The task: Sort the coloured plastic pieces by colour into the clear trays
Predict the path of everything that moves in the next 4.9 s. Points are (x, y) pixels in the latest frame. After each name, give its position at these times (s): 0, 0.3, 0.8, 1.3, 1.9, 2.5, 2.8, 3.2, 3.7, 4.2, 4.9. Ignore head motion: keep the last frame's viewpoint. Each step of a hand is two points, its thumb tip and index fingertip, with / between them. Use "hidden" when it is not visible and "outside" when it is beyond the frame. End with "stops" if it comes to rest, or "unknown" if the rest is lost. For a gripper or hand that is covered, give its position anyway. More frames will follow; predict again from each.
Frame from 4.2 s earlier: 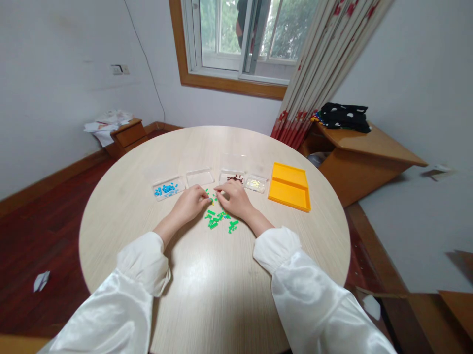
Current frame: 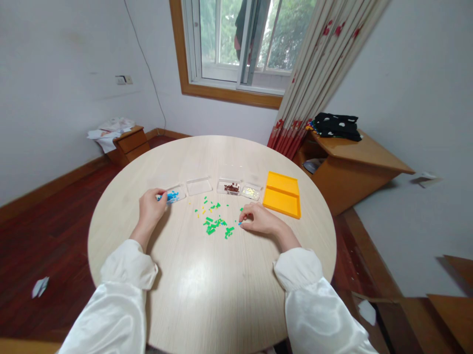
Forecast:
small blue plastic piece: (240, 223) (237, 221) (220, 217) (218, 217) (164, 193) hidden hidden hidden hidden hidden hidden
left hand: (166, 194)/(167, 194) (178, 193)/(179, 195) (213, 214)/(215, 211) (219, 219)/(219, 220) (165, 194)/(166, 193) (165, 194)/(166, 193) (175, 195)/(173, 202) (190, 202)/(192, 204) (206, 209)/(208, 209) (207, 209)/(209, 210) (219, 215)/(220, 221)
right hand: (245, 224)/(241, 225) (237, 221)/(237, 223) (221, 216)/(221, 218) (219, 217)/(218, 219) (226, 213)/(221, 213) (226, 216)/(221, 217) (223, 221)/(219, 222) (222, 221)/(217, 223) (221, 222)/(217, 221) (222, 223)/(220, 223) (219, 215)/(218, 216)

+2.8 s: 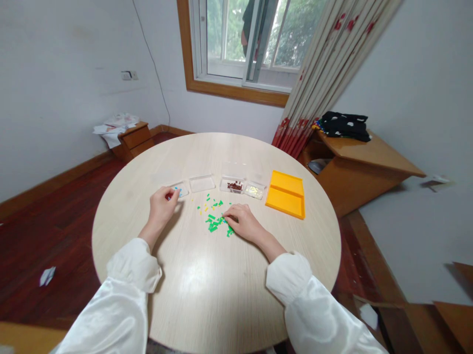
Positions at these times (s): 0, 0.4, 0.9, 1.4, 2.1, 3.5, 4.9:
left hand: (178, 191)/(176, 198) (193, 199)/(195, 201) (209, 206)/(211, 206) (210, 206)/(211, 208) (222, 212)/(223, 218) (198, 194)/(201, 197) (220, 204)/(223, 203)
right hand: (225, 218)/(222, 220) (225, 219)/(220, 220) (223, 219)/(220, 219) (224, 220)/(223, 220) (222, 213)/(221, 214) (227, 210)/(219, 202) (226, 203)/(220, 203)

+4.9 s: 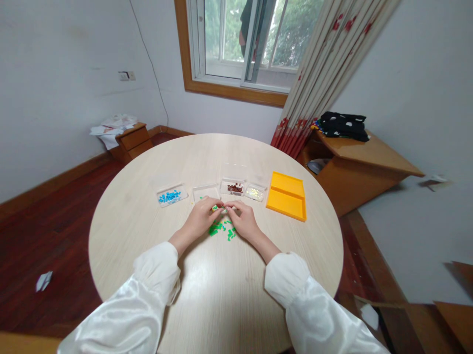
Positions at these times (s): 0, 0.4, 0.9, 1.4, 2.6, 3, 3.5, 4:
small green plastic piece: hidden hidden (228, 210) (223, 206) (202, 194) hidden hidden hidden
left hand: (221, 208)/(223, 207) (199, 197)/(201, 197) (200, 198)/(203, 197) (222, 210)/(222, 207) (201, 196)/(204, 193) (213, 202)/(215, 201) (222, 209)/(224, 209) (204, 197)/(206, 197)
right hand: (227, 207)/(221, 207) (228, 212)/(224, 210) (228, 211)/(227, 212) (224, 210)/(223, 211) (234, 209)/(232, 210) (232, 208)/(230, 210) (224, 208)/(223, 210) (224, 209)/(220, 204)

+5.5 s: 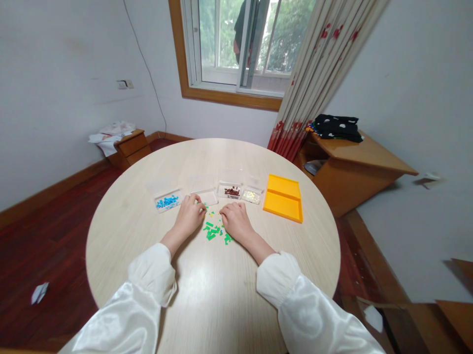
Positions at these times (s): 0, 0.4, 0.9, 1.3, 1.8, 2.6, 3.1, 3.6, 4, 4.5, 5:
left hand: (204, 209)/(206, 211) (199, 200)/(201, 201) (194, 200)/(198, 200) (196, 199)/(198, 202) (208, 209)/(210, 209) (212, 209)/(212, 215) (210, 208)/(211, 211) (197, 201)/(199, 200) (203, 206)/(205, 206) stops
right hand: (222, 214)/(219, 215) (223, 213)/(219, 214) (222, 214)/(217, 214) (217, 218)/(209, 217) (218, 217)/(214, 219) (217, 211)/(214, 211) (215, 212)/(212, 210) (208, 222)/(205, 221) (214, 219)/(212, 220) (220, 214)/(215, 213) (223, 212)/(217, 210)

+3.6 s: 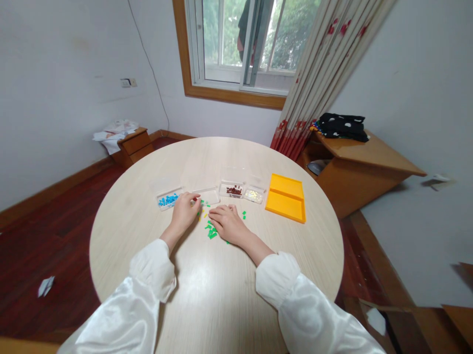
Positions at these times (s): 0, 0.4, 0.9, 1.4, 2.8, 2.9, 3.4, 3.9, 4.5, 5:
left hand: (199, 199)/(201, 198) (205, 204)/(207, 204) (205, 204)/(208, 204) (204, 205)/(208, 206) (196, 194)/(197, 195) (195, 193)/(196, 194) (194, 197)/(198, 195) (195, 214)/(199, 216) (194, 196)/(195, 196) (187, 197)/(190, 196)
right hand: (210, 220)/(207, 219) (216, 217)/(214, 218) (222, 212)/(217, 211) stops

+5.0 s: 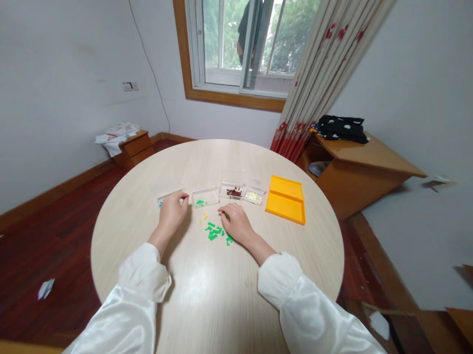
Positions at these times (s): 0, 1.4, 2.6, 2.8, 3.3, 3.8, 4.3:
small yellow plastic piece: hidden (216, 213) (291, 196) hidden hidden hidden hidden
small yellow plastic piece: hidden hidden hidden hidden (208, 212) (216, 217) (278, 194)
left hand: (187, 199)/(191, 198) (220, 214)/(215, 217) (200, 207)/(202, 209) (201, 211)/(204, 210) (207, 212)/(209, 213) (221, 215)/(214, 211) (202, 210)/(199, 215)
right hand: (223, 214)/(217, 213) (216, 213)/(214, 213) (293, 197)/(291, 194) (286, 192)/(283, 189) (235, 206)/(230, 203) (218, 218)/(215, 218) (278, 194)/(276, 194)

